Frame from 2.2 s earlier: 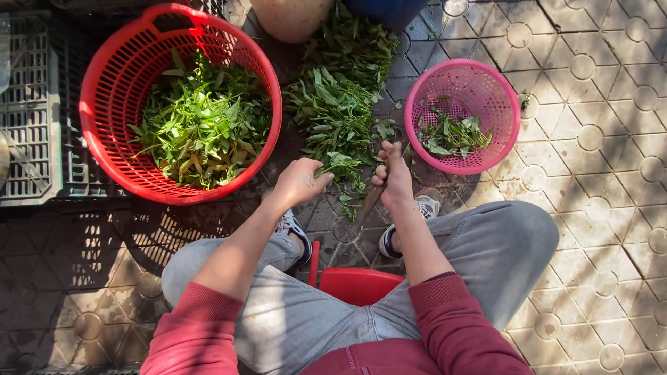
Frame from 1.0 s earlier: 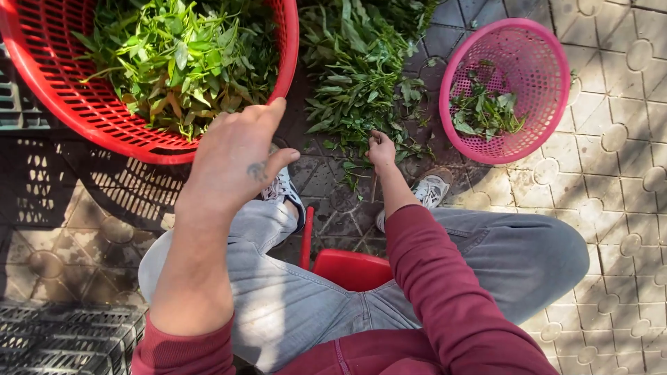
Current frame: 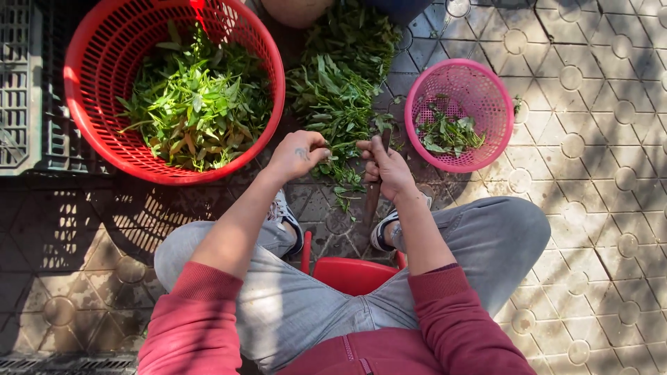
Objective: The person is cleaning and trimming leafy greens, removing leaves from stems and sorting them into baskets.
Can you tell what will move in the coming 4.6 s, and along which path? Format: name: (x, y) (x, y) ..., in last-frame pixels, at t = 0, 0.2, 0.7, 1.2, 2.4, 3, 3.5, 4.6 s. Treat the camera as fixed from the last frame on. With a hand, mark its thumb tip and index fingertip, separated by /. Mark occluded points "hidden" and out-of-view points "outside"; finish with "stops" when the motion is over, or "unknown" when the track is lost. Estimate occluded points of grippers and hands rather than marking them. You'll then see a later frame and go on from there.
dark-bladed knife: (376, 182) (363, 184) (365, 184) (377, 205) (356, 171) (359, 186) (371, 189) (374, 179)
leafy green sprig: (340, 149) (335, 144) (344, 168) hidden hidden hidden hidden hidden
leafy green sprig: hidden hidden hidden hidden hidden (335, 180) (329, 173) (346, 142)
left hand: (330, 153)/(327, 151) (328, 151)/(326, 149) (341, 159)/(339, 161) (266, 126)/(247, 98) (289, 152)/(281, 117) (303, 162)/(297, 129) (299, 153)/(297, 129) (338, 150)/(335, 139)
right hand: (374, 136)/(360, 143) (367, 137)/(351, 137) (389, 133)/(378, 136) (378, 176)/(380, 175) (343, 136)/(344, 134) (341, 180)/(343, 176) (346, 169)/(348, 165) (401, 128)/(363, 134)

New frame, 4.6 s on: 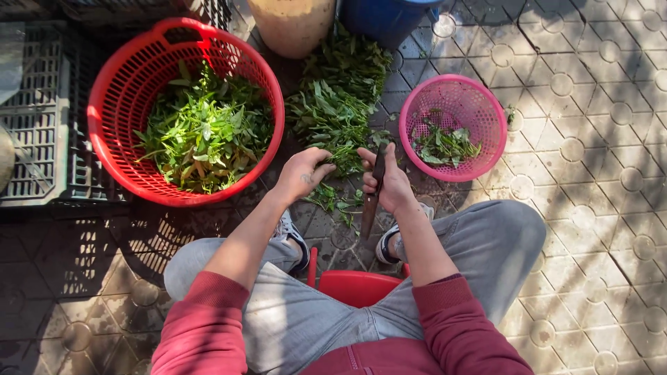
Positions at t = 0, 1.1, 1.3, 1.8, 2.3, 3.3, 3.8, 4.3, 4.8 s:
dark-bladed knife: (373, 193) (370, 178) (375, 187) (373, 206) (360, 231) (365, 195) (350, 200) (362, 223) (361, 216)
leafy green sprig: (344, 159) (335, 169) (333, 180) (305, 158) hidden hidden hidden hidden hidden
leafy green sprig: hidden hidden hidden hidden (322, 200) (327, 149) (334, 178) hidden hidden
left hand: (336, 167)/(333, 157) (332, 170)/(332, 168) (335, 169)/(337, 175) (309, 152)/(310, 157) (269, 140)/(250, 109) (316, 159)/(311, 163) (330, 179)/(331, 183) (276, 158)/(248, 133) (291, 172)/(283, 139)
right hand: (394, 142)/(360, 151) (341, 168)/(359, 142) (374, 145)/(377, 147) (363, 166)/(354, 164) (325, 217)/(319, 211) (373, 146)/(361, 141) (358, 149)/(351, 150) (341, 202)/(341, 197) (345, 199)/(345, 195)

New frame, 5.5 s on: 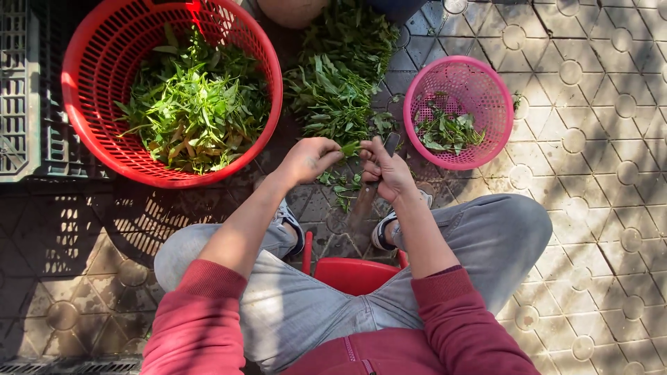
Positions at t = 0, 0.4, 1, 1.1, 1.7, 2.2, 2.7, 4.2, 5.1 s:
dark-bladed knife: (370, 185) (364, 186) (376, 189) (368, 187) (350, 161) (366, 182) (356, 193) (371, 172) (361, 192)
leafy green sprig: (350, 149) (338, 157) hidden hidden hidden hidden hidden hidden hidden
leafy green sprig: hidden hidden hidden hidden (322, 142) (338, 145) (345, 165) hidden hidden
left hand: (341, 151)/(345, 154) (334, 152)/(336, 161) (233, 112)/(200, 90) (236, 108)/(200, 91) (285, 141)/(277, 112) (324, 151)/(322, 153) (338, 164)/(335, 168) (292, 134)/(291, 126) (342, 145)/(339, 144)
right hand: (373, 137)/(362, 143) (360, 144)/(351, 133) (388, 150)/(384, 159) (377, 147)/(376, 149) (330, 140)/(330, 136) (377, 127)/(357, 130) (362, 138)/(355, 140) (354, 144)/(355, 141) (354, 136)/(353, 139)

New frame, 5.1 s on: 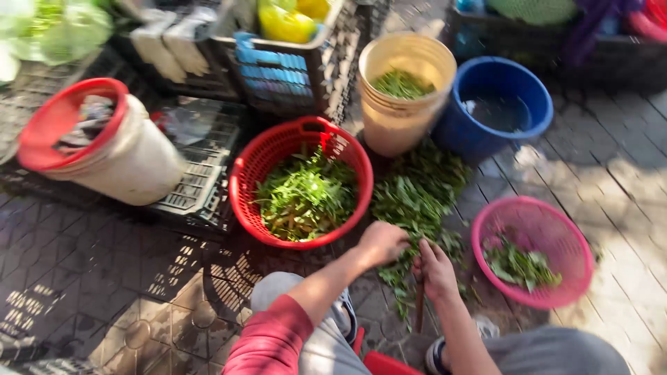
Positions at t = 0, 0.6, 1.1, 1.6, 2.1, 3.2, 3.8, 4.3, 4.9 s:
dark-bladed knife: (420, 292) (414, 291) (435, 264) (430, 263) (427, 262) (416, 282) (421, 287) (400, 285) (421, 285)
leafy green sprig: (411, 246) (395, 232) (403, 228) (388, 272) (339, 180) hidden hidden hidden hidden
leafy green sprig: hidden hidden hidden hidden (409, 248) (403, 242) (401, 267) (390, 267) hidden
left hand: (410, 244)/(407, 243) (391, 211)/(386, 211) (391, 215)/(388, 218) (398, 266)/(398, 268) (343, 209)/(328, 187) (394, 236)/(390, 239) (395, 262)/(395, 256) (392, 256)/(391, 252) (349, 213)/(334, 188)
right hand: (421, 239)/(419, 243) (434, 244)/(417, 244) (434, 232)/(430, 227) (440, 250)/(464, 245) (422, 255)/(421, 249) (420, 239)/(417, 232) (444, 245)/(438, 249) (406, 242)/(405, 243) (416, 261)/(423, 264)

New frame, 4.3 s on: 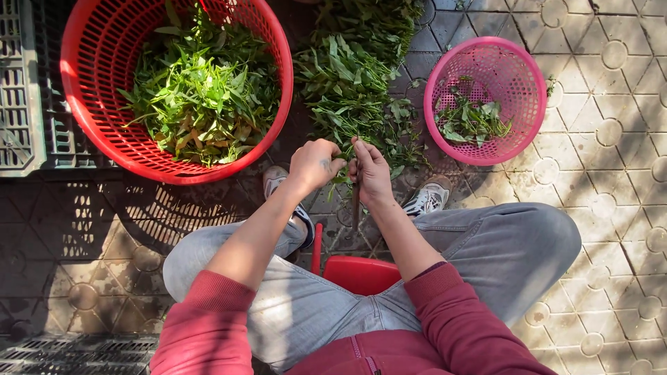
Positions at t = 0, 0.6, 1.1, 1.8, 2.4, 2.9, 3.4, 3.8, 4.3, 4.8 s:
dark-bladed knife: (355, 194) (376, 168) (388, 174) (368, 193) (374, 182) (388, 172) (373, 191) (385, 182) (388, 173) (390, 164)
left hand: (341, 163)/(340, 156) (274, 125)/(241, 90) (319, 135)/(318, 133) (341, 159)/(336, 164) (294, 148)/(278, 117) (325, 151)/(316, 140) (328, 139)/(321, 136) (317, 140)/(311, 147) (288, 148)/(268, 102) (297, 143)/(294, 115)
right hand: (356, 142)/(354, 142) (369, 145)/(376, 145) (376, 139)/(376, 141) (371, 137)/(373, 146) (362, 144)/(373, 131) (372, 140)/(371, 142) (380, 137)/(365, 139) (439, 141)/(421, 154) (358, 155)/(363, 139) (371, 133)/(371, 134)

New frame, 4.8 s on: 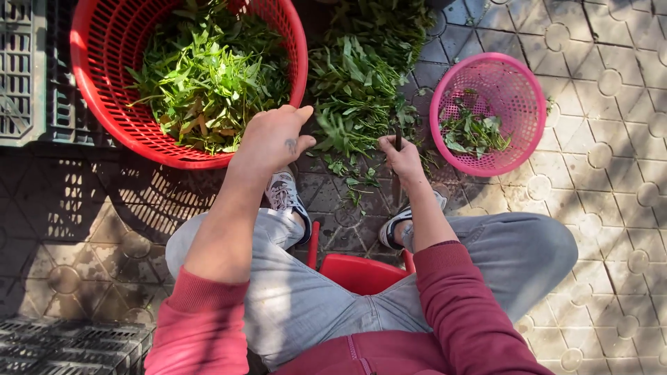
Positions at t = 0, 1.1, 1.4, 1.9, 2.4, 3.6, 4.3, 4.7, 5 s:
dark-bladed knife: (397, 171) (424, 174) (427, 177) (396, 189) (394, 197) hidden (399, 190) (389, 194) (372, 198)
leafy green sprig: (344, 135) (387, 148) (370, 148) (368, 154) (366, 173) hidden hidden hidden hidden
leafy green sprig: hidden hidden hidden hidden hidden (335, 173) (367, 159) (356, 150) (368, 154)
left hand: (311, 141)/(310, 113) (360, 174)/(357, 171) (338, 158)/(330, 149) (357, 143)/(353, 144) (367, 157)/(367, 154) (306, 117)/(298, 88) (356, 163)/(358, 140) (343, 148)/(340, 145) (361, 160)/(357, 162)
right hand: (381, 139)/(380, 140) (446, 130)/(440, 134) (446, 132)/(437, 137) (432, 136)/(391, 136) (407, 142)/(390, 152) (327, 194)/(331, 178) (390, 163)/(388, 157) (419, 141)/(383, 142) (385, 145)/(376, 141)

